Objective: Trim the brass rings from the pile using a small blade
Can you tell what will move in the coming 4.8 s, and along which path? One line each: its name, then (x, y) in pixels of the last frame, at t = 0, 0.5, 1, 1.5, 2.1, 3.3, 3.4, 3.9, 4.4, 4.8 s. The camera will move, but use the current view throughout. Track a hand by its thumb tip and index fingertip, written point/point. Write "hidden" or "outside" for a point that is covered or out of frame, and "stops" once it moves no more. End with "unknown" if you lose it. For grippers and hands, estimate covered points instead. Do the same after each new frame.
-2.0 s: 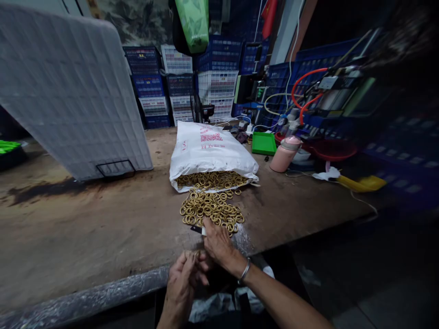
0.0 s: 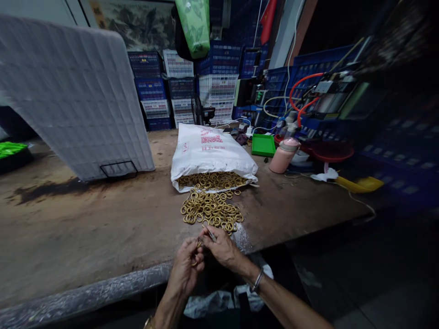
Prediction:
small blade with white-wrapped handle: (211, 235) (210, 234) (207, 243) (203, 240) (202, 226) (196, 226) (199, 228) (208, 233) (210, 242) (206, 246)
brass ring: (200, 240) (200, 241) (200, 242) (199, 245) (192, 251) hidden hidden hidden hidden hidden
brass ring: hidden hidden hidden hidden hidden (194, 231) (192, 233) (199, 238) (204, 240) (200, 242)
left hand: (200, 239)/(198, 242) (201, 240)/(202, 250) (200, 239)/(200, 248) (199, 245)/(200, 254) (192, 248)/(194, 244) (186, 237)/(184, 236) (187, 237)/(187, 235) (200, 238)/(200, 245) (205, 240)/(203, 246) (205, 241)/(202, 249)
right hand: (201, 236)/(201, 241) (200, 235)/(202, 241) (210, 245)/(204, 245) (213, 245)/(206, 239) (210, 230)/(208, 221) (200, 231)/(196, 226) (198, 232)/(196, 230) (201, 234)/(205, 239) (211, 244)/(207, 245) (214, 251)/(206, 246)

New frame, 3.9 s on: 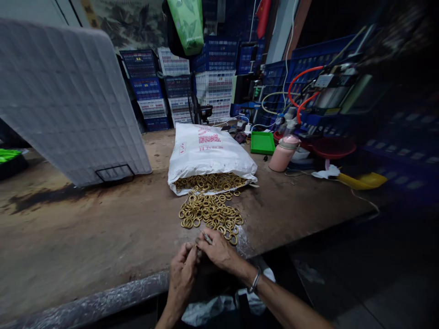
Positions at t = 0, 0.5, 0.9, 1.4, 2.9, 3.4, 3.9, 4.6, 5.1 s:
small blade with white-wrapped handle: (206, 239) (209, 247) (206, 252) (204, 255) (213, 243) (212, 247) (207, 258) (223, 233) (222, 229)
brass ring: (198, 245) (202, 247) (199, 250) (198, 256) hidden hidden hidden hidden hidden
left hand: (198, 246)/(199, 252) (204, 247)/(202, 253) (203, 249)/(201, 256) (202, 258)/(202, 268) (206, 252)/(207, 254) (201, 251)/(202, 264) (201, 254)/(200, 261) (201, 258)/(205, 268) (198, 257)/(201, 258)
right hand: (199, 240)/(204, 245) (210, 250)/(206, 251) (214, 257)/(206, 252) (217, 262)/(208, 253) (206, 244)/(207, 253) (204, 247)/(205, 252) (217, 265)/(206, 260) (229, 239)/(224, 233) (229, 234)/(225, 229)

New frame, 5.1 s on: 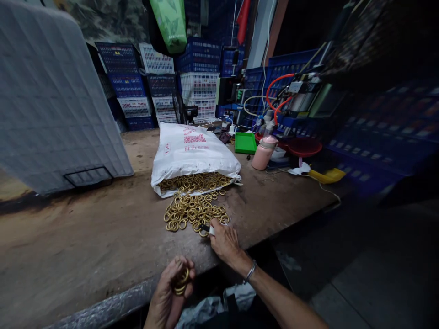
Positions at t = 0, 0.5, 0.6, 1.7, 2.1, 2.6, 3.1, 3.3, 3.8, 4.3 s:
small blade with white-wrapped handle: (209, 229) (199, 253) (198, 253) (195, 256) (193, 258) (211, 238) (212, 238) (208, 239) (199, 239) (194, 243)
brass ring: (204, 232) (191, 255) (190, 254) (186, 256) (184, 257) (183, 266) hidden hidden hidden hidden
brass ring: hidden hidden hidden hidden hidden hidden (203, 233) (195, 247) (190, 251) (188, 250)
left hand: (183, 262)/(186, 261) (192, 251)/(191, 253) (192, 252)/(190, 258) (185, 256)/(186, 263) (185, 259)/(185, 268) (183, 262)/(188, 270) (185, 256)/(188, 261) (190, 251)/(190, 248) (190, 251)/(193, 255) (188, 248)/(188, 256)
right hand: (216, 233)/(211, 229) (203, 253)/(196, 248) (197, 254)/(194, 252) (196, 259)/(191, 261) (203, 267)/(193, 258) (216, 242)/(213, 234) (214, 242)/(210, 240) (199, 242)/(202, 249) (192, 241)/(196, 252) (190, 246)/(191, 248)

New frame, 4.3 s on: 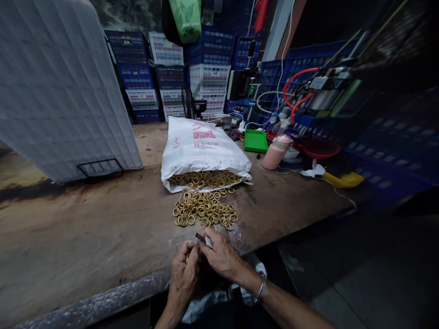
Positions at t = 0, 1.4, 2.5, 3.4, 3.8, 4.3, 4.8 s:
small blade with white-wrapped handle: (204, 239) (203, 247) (216, 232) (208, 238) (211, 237) (201, 248) (231, 227)
brass ring: hidden hidden (206, 236) (198, 243) (199, 245) (193, 250) hidden
left hand: (199, 245)/(198, 252) (198, 246)/(197, 257) (191, 244)/(191, 244) (198, 244)/(199, 254) (195, 246)/(197, 253) (198, 250)/(197, 256) (195, 247)/(199, 252)
right hand: (200, 242)/(201, 244) (212, 253)/(204, 245) (213, 234)/(210, 234) (199, 239)/(200, 246) (205, 238)/(201, 243) (214, 249)/(207, 243) (232, 231)/(231, 224)

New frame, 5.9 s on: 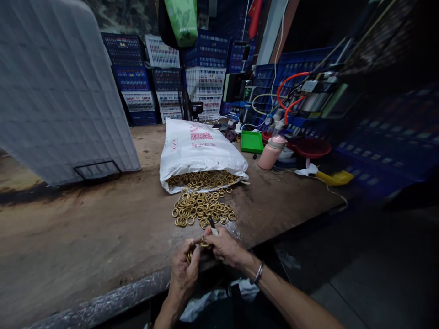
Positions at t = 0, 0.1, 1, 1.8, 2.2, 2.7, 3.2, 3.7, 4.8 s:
small blade with white-wrapped handle: (213, 228) (213, 229) (209, 233) (202, 246) (204, 234) (207, 233) (205, 247) (203, 254) (208, 234)
brass ring: (204, 243) (203, 244) (200, 243) (194, 245) (196, 247) hidden hidden hidden hidden
brass ring: hidden hidden hidden hidden hidden (196, 249) (193, 261) (197, 279) (195, 254)
handful of brass rings: (189, 258) (188, 257) hidden hidden (183, 261) (183, 270) (183, 278) (184, 287) hidden
left hand: (202, 248)/(203, 242) (201, 248)/(203, 243) (200, 244)/(200, 253) (198, 242)/(198, 250) (197, 246)/(197, 256) (189, 244)/(190, 253) (190, 260)/(189, 263) (194, 272)/(194, 275) (192, 251)/(193, 248)
right hand: (206, 240)/(207, 237) (205, 241)/(206, 239) (204, 236)/(204, 246) (211, 251)/(203, 246) (212, 243)/(207, 238) (195, 241)/(199, 249) (191, 252)/(196, 253) (190, 266)/(202, 271) (196, 244)/(199, 246)

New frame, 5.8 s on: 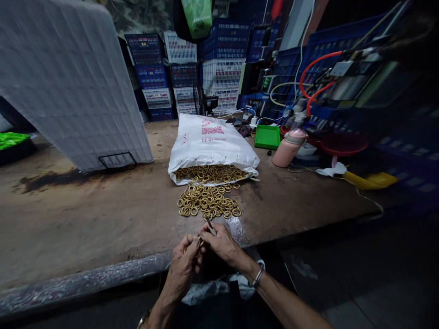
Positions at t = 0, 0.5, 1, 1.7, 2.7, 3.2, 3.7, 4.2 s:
small blade with white-wrapped handle: (211, 228) (206, 240) (203, 243) (208, 241) (241, 204) (236, 201) (233, 217) (219, 231)
brass ring: hidden hidden hidden hidden hidden hidden (220, 224) (204, 238)
left hand: (199, 239)/(199, 245) (198, 238)/(198, 244) (197, 240)/(197, 246) (200, 244)/(198, 251) (214, 265)/(213, 277) unknown
right hand: (201, 234)/(201, 237) (211, 246)/(203, 243) (213, 246)/(203, 240) (218, 248)/(206, 240) (239, 206)/(237, 204) (238, 205)/(236, 205) (224, 216)/(225, 225) (207, 233)/(209, 243)

